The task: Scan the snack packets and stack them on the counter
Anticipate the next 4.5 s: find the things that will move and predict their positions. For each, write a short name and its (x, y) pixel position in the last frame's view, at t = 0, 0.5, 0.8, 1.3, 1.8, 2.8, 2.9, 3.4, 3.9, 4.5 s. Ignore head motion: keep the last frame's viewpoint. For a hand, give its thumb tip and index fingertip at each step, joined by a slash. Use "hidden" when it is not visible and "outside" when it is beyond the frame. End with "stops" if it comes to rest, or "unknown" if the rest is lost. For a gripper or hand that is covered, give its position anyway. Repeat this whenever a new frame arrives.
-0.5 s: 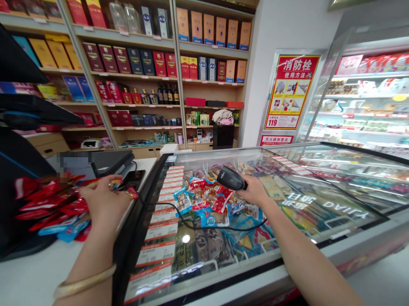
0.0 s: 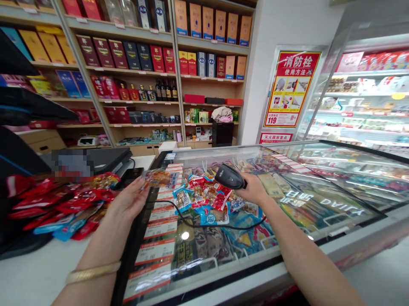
black barcode scanner: (229, 177) (217, 191) (210, 194) (211, 193) (222, 181) (233, 172) (232, 172) (230, 175) (230, 175) (221, 186)
clear blue-edged snack packet: (158, 178) (168, 176) (169, 177) (171, 176) (174, 175) hidden hidden hidden hidden hidden
red snack packet: hidden hidden hidden hidden hidden hidden hidden (123, 192) (125, 171) (182, 183)
left hand: (145, 182)/(140, 177) (157, 186)/(158, 173) (158, 191)/(159, 179) unknown
right hand: (235, 188)/(233, 183) (221, 201)/(218, 193) (215, 205)/(213, 197) (215, 205)/(213, 195) (226, 192)/(224, 187) (237, 183)/(237, 178) (237, 183)/(237, 179) (234, 185)/(232, 181) (233, 185)/(232, 181) (227, 195)/(223, 188)

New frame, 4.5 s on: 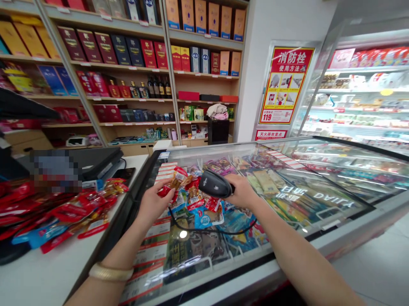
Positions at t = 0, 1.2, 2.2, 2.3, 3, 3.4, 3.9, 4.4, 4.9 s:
black barcode scanner: (215, 184) (227, 171) (221, 176) (221, 176) (218, 180) (214, 188) (211, 192) (222, 176) (222, 177)
red snack packet: (174, 183) (191, 184) (193, 211) stops
red snack packet: hidden hidden hidden hidden (128, 176) (170, 189) (174, 194) (179, 182) (175, 189)
left hand: (176, 190)/(173, 183) (194, 191)/(190, 177) (106, 198)/(93, 194) (109, 198)/(97, 197) (120, 179)/(140, 170) (163, 185)/(171, 186) (167, 187)/(177, 191) (178, 191)/(175, 176) (174, 192)/(173, 181)
right hand: (222, 194)/(217, 186) (231, 181)/(230, 177) (226, 186)/(224, 181) (226, 186)/(224, 182) (223, 190)/(220, 184) (220, 196)/(215, 188) (218, 201)/(211, 192) (225, 186)/(225, 181) (228, 187)/(225, 182)

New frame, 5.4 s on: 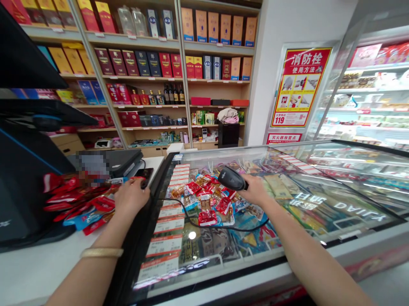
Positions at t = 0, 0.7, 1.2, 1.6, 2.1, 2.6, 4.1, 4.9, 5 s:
black barcode scanner: (232, 178) (230, 182) (227, 186) (224, 192) (224, 192) (231, 180) (229, 181) (222, 191) (219, 194)
red snack packet: (139, 182) (135, 176) (173, 178) (177, 181) (179, 183) (204, 183) hidden hidden hidden
red snack packet: hidden hidden hidden hidden hidden hidden (114, 190) (182, 181) (182, 182)
left hand: (148, 188)/(143, 182) (138, 183)/(135, 186) (172, 182)/(170, 178) (178, 183)/(173, 178) (179, 184)/(174, 179) (199, 187)/(207, 180) (112, 189)/(108, 191) (175, 177)/(172, 179) (176, 177)/(173, 179)
right hand: (237, 189)/(235, 184) (234, 191)/(231, 185) (230, 195)/(228, 188) (230, 199)/(225, 192) (229, 199)/(226, 193) (236, 190)/(234, 184) (235, 191)/(231, 185) (228, 200)/(224, 191) (227, 203)/(222, 195)

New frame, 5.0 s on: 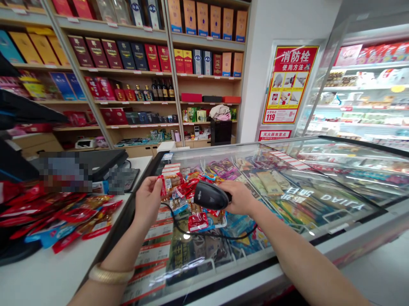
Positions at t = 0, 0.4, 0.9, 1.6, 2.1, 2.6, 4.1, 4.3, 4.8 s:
black barcode scanner: (211, 196) (210, 196) (222, 179) (224, 178) (221, 180) (220, 181) (213, 191) (215, 188) (227, 173)
red snack packet: (170, 184) (172, 184) (189, 179) hidden hidden hidden hidden hidden hidden
red snack packet: hidden hidden hidden hidden hidden (102, 193) (171, 186) (169, 186) (198, 177)
left hand: (163, 179)/(160, 182) (166, 181)/(164, 183) (185, 192)/(193, 190) (130, 197)/(128, 187) (102, 208)/(99, 206) (105, 196)/(104, 198) (180, 188)/(173, 183) (177, 187)/(170, 182) (192, 178)/(201, 173)
right hand: (219, 204)/(214, 196) (218, 205)/(214, 198) (226, 190)/(224, 183) (227, 189)/(226, 183) (227, 191)/(224, 185) (226, 191)/(222, 184) (216, 201)/(216, 194) (220, 197)/(217, 190) (230, 184)/(228, 177)

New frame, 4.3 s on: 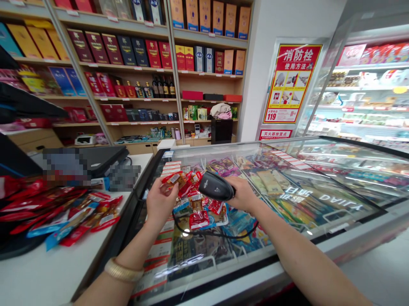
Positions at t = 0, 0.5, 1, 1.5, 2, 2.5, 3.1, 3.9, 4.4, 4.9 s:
black barcode scanner: (216, 186) (229, 172) (224, 176) (223, 178) (222, 179) (217, 187) (216, 187) (225, 175) (223, 177) (222, 178)
red snack packet: (171, 184) (199, 175) hidden hidden hidden hidden hidden hidden hidden hidden
blue snack packet: (70, 226) (70, 226) (70, 226) (80, 208) (148, 180) (173, 182) (174, 184) (200, 174) (195, 177) (195, 177)
left hand: (179, 184)/(171, 180) (194, 176)/(202, 172) (131, 196)/(132, 187) (87, 210)/(74, 217) (144, 180)/(146, 176) (176, 190)/(171, 180) (178, 191)/(174, 182) (191, 181)/(197, 175) (119, 215)/(103, 205) unknown
right hand: (221, 196)/(219, 188) (232, 183)/(230, 176) (228, 186)/(227, 180) (227, 188)/(225, 183) (226, 190)/(223, 183) (221, 197)/(218, 189) (220, 198)/(218, 190) (229, 185)/(227, 179) (228, 188)/(225, 180) (226, 189)/(223, 183)

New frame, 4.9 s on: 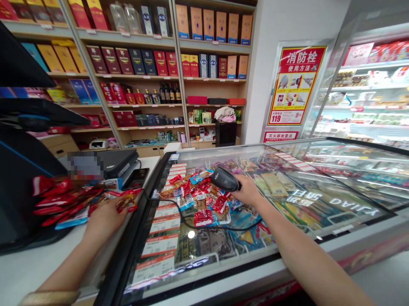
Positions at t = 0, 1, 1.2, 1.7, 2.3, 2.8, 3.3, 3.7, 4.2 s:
black barcode scanner: (225, 178) (220, 188) (219, 190) (226, 179) (228, 175) (227, 178) (226, 178) (224, 182) (219, 189)
red snack packet: hidden (179, 182) (180, 182) (185, 181) (206, 175) hidden hidden hidden hidden
red snack packet: hidden (131, 200) (131, 200) (131, 200) (131, 200) (136, 192) (132, 181) (169, 181) (161, 181)
right hand: (229, 189)/(226, 183) (224, 196)/(221, 188) (225, 197)/(221, 190) (229, 189)/(227, 182) (232, 185)/(231, 179) (231, 187)/(230, 182) (230, 188)/(229, 183) (227, 191)/(226, 185) (223, 197)/(219, 188)

